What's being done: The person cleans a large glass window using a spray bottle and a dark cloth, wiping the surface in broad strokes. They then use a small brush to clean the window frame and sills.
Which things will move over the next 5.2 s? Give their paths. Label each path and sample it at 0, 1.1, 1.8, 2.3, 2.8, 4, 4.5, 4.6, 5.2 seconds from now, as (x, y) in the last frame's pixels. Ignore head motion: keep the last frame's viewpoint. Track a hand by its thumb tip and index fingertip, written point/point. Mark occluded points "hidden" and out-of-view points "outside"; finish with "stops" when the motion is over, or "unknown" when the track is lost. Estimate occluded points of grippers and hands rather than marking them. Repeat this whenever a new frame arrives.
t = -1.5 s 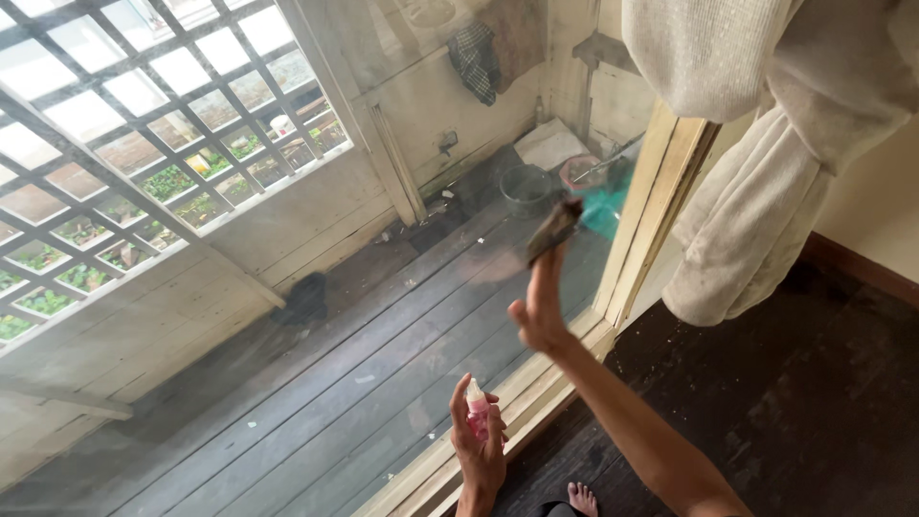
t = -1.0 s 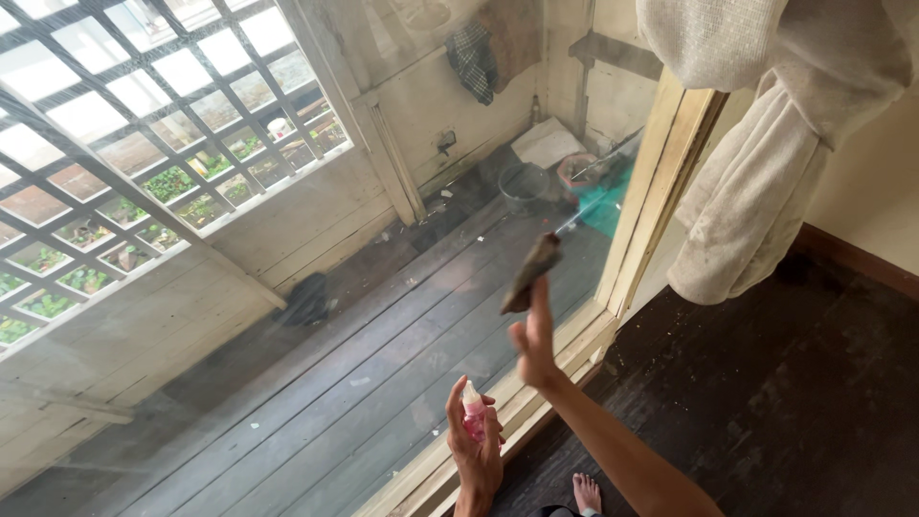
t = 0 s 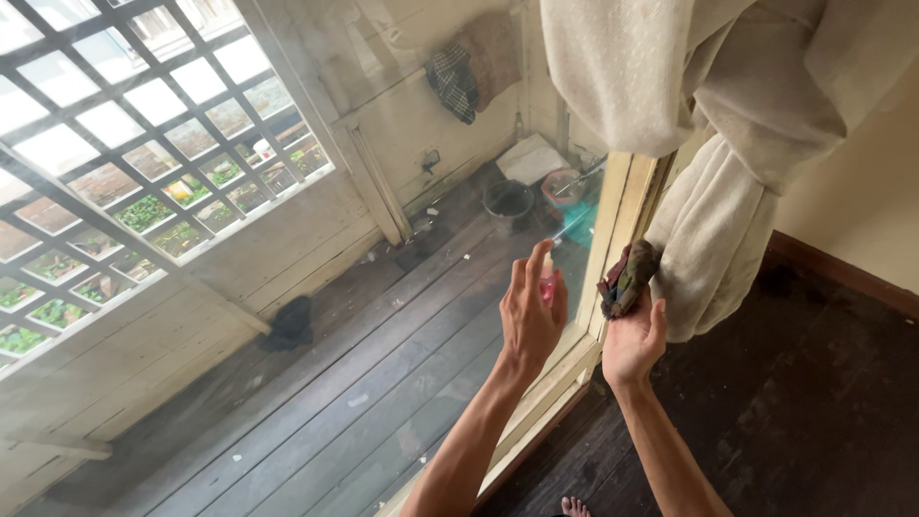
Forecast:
pink spray bottle: (549, 281) (495, 405) (447, 449) (453, 448) (471, 435) (463, 420) (462, 427) (460, 427) (460, 435)
dark cloth: (629, 279) (606, 179) (464, 296) (534, 216) (617, 145) (610, 168) (576, 194) (545, 219) (548, 227)
left hand: (559, 273)/(545, 241) (509, 393)/(487, 367) (462, 439)/(430, 415) (468, 435)/(439, 411) (486, 425)/(460, 397) (478, 411)/(451, 383) (478, 417)/(451, 389) (476, 421)/(449, 391) (476, 426)/(448, 399)
right hand: (665, 300)/(636, 253) (588, 222)/(621, 168) (422, 379)/(456, 293) (492, 274)/(539, 214) (598, 176)/(637, 136) (578, 198)/(623, 158) (541, 241)/(577, 188) (510, 279)/(547, 222) (519, 267)/(560, 222)

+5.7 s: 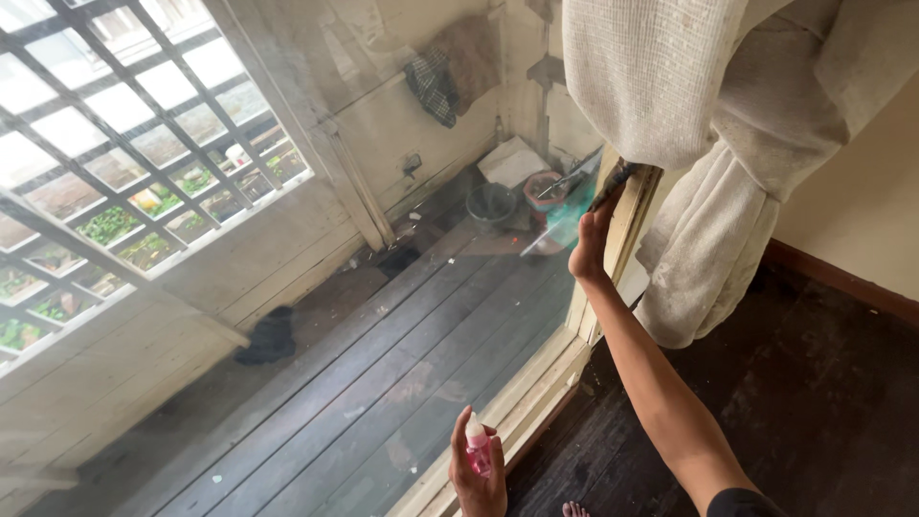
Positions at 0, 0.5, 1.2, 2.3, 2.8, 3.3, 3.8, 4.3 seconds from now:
pink spray bottle: (478, 447) (479, 446) (480, 451) (495, 425) (491, 428) (474, 439) stops
dark cloth: (613, 184) (486, 302) (596, 181) (534, 254) (604, 187) (501, 312) (579, 228) (560, 254)
left hand: (493, 439)/(464, 411) (495, 435)/(463, 412) (495, 439)/(465, 412) (511, 420)/(486, 388) (504, 422)/(480, 391) (487, 429)/(461, 401) (490, 432)/(465, 401) (492, 434)/(468, 403)
right hand: (592, 217)/(622, 179) (464, 389)/(486, 302) (564, 236)/(602, 178) (506, 320)/(529, 253) (571, 241)/(605, 188) (469, 382)/(493, 320) (555, 249)/(588, 222) (537, 283)/(568, 244)

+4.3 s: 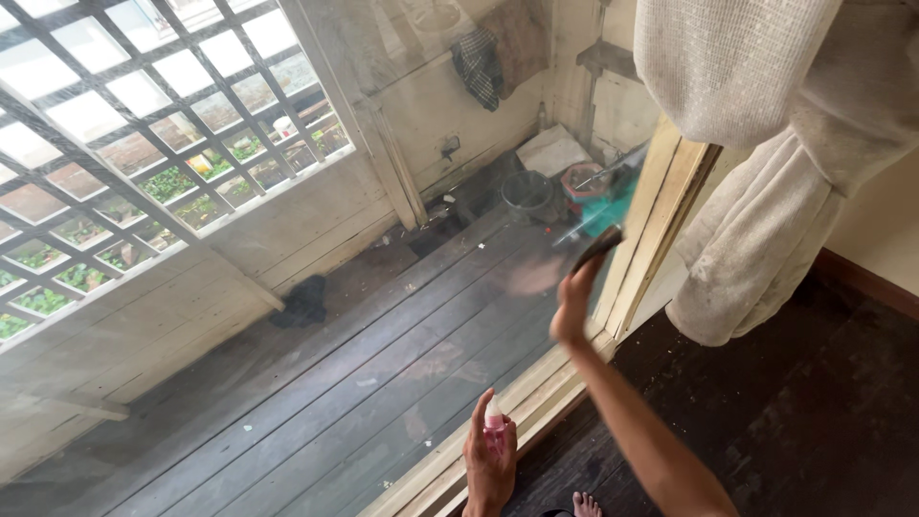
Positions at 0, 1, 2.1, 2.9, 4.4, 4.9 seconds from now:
pink spray bottle: (494, 429) (498, 427) (506, 428) (465, 443) (481, 480) (469, 488)
dark cloth: (597, 248) (643, 215) (638, 244) (548, 280) (498, 315) (367, 427)
left hand: (509, 423)/(487, 390) (513, 422)/(491, 389) (521, 422)/(500, 388) (479, 436)/(453, 407) (489, 463)/(453, 450) (477, 471)/(440, 461)
right hand: (570, 276)/(606, 239) (621, 226)/(650, 213) (615, 252)/(642, 241) (506, 347)/(539, 288) (498, 375)/(479, 325) (401, 464)/(353, 446)

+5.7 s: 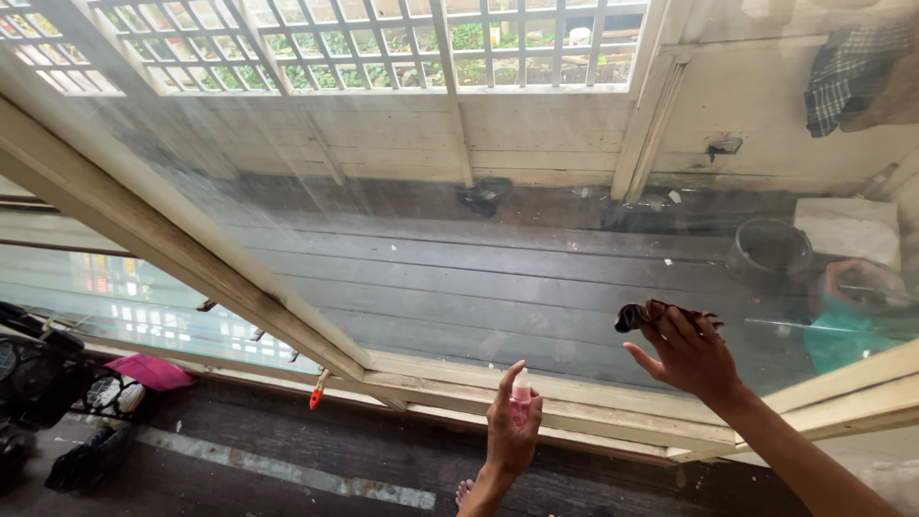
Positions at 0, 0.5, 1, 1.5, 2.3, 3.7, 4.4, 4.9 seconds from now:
pink spray bottle: (521, 401) (467, 404) (413, 396) (428, 398) (511, 352) (367, 399) (442, 366) (416, 384)
dark cloth: (655, 316) (559, 302) (437, 289) (478, 298) (732, 325) (380, 290) (595, 325) (589, 327)
left hand: (538, 395)/(521, 360) (482, 397)/(461, 366) (429, 390)/(407, 357) (445, 393)/(424, 359) (525, 339)/(506, 314) (381, 383)/(346, 364) (460, 358)/(433, 331) (432, 374)/(404, 349)
right hand: (627, 349)/(633, 308) (532, 346)/(542, 297) (425, 333)/(420, 285) (469, 331)/(461, 295) (670, 374)/(719, 312) (385, 340)/(362, 289) (578, 356)/(580, 321) (557, 373)/(577, 321)

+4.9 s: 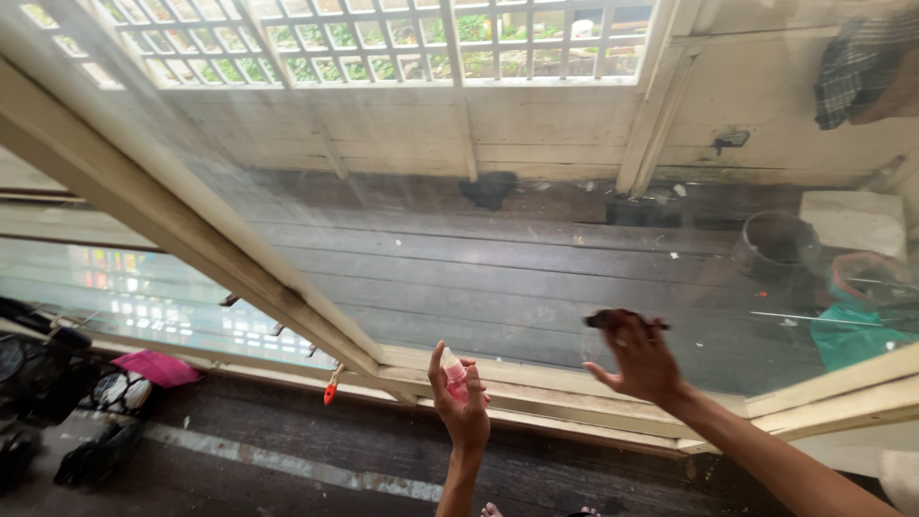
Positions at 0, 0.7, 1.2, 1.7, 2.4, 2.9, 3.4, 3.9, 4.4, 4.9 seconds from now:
pink spray bottle: (455, 376) (393, 392) (468, 362) (513, 359) (438, 373) (354, 427) (400, 384) (440, 349) (395, 380) (324, 406)
dark cloth: (620, 320) (421, 300) (557, 316) (700, 323) (483, 297) (336, 292) (462, 288) (580, 298) (482, 288) (345, 276)
left hand: (471, 366)/(442, 342) (408, 381)/(375, 361) (486, 357)/(459, 330) (532, 352)/(506, 323) (454, 363)/(423, 340) (366, 408)/(331, 395) (415, 371)/(383, 349) (457, 341)/(427, 313) (411, 366)/(376, 346) (340, 391)/(304, 371)
right hand: (588, 366)/(609, 314) (425, 343)/(408, 302) (548, 347)/(549, 315) (658, 358)/(686, 312) (481, 350)/(474, 297) (359, 340)/(327, 295) (471, 332)/(462, 289) (566, 341)/(578, 300) (471, 338)/(478, 291) (351, 325)/(340, 281)

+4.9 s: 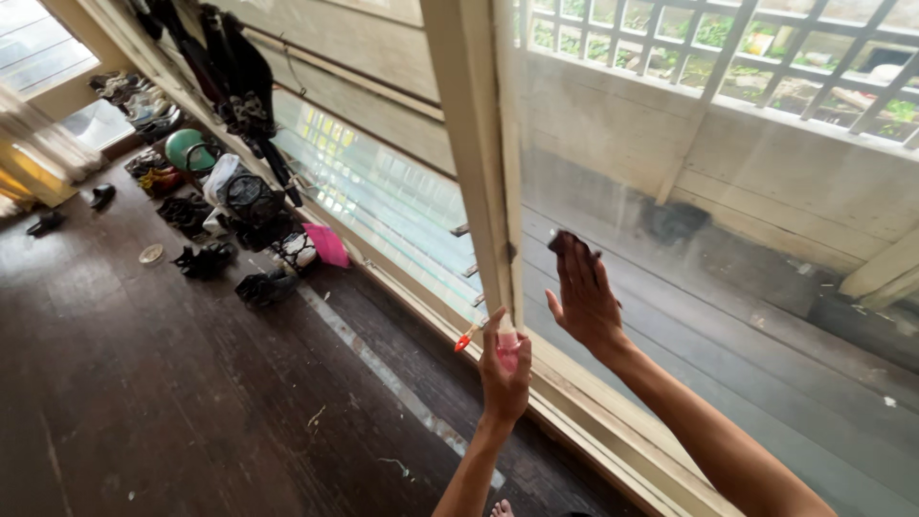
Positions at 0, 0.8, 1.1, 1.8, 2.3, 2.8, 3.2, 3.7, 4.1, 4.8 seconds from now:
pink spray bottle: (507, 348) (585, 327) (606, 333) (592, 362) (589, 341) (619, 350) (644, 359) (626, 349) (639, 360) (642, 344)
dark cloth: (569, 246) (544, 305) (582, 311) (543, 312) (505, 318) (541, 324) (560, 328) (554, 331) (547, 334) (535, 336)
left hand: (526, 343)/(504, 309) (595, 338)/(579, 296) (605, 339)/(567, 287) (535, 303)/(534, 299) (489, 308)/(490, 302) (525, 311)/(527, 304) (545, 313)/(544, 303) (539, 317)/(538, 307) (531, 321)/(532, 310) (520, 323)/(521, 314)
right hand: (548, 291)/(564, 248) (603, 305)/(569, 325) (616, 317)/(574, 327) (586, 340)/(576, 307) (576, 316)/(581, 311) (621, 334)/(613, 303) (634, 335)/(633, 312) (624, 343)/(627, 321) (632, 344)/(634, 318) (622, 338)/(661, 310)

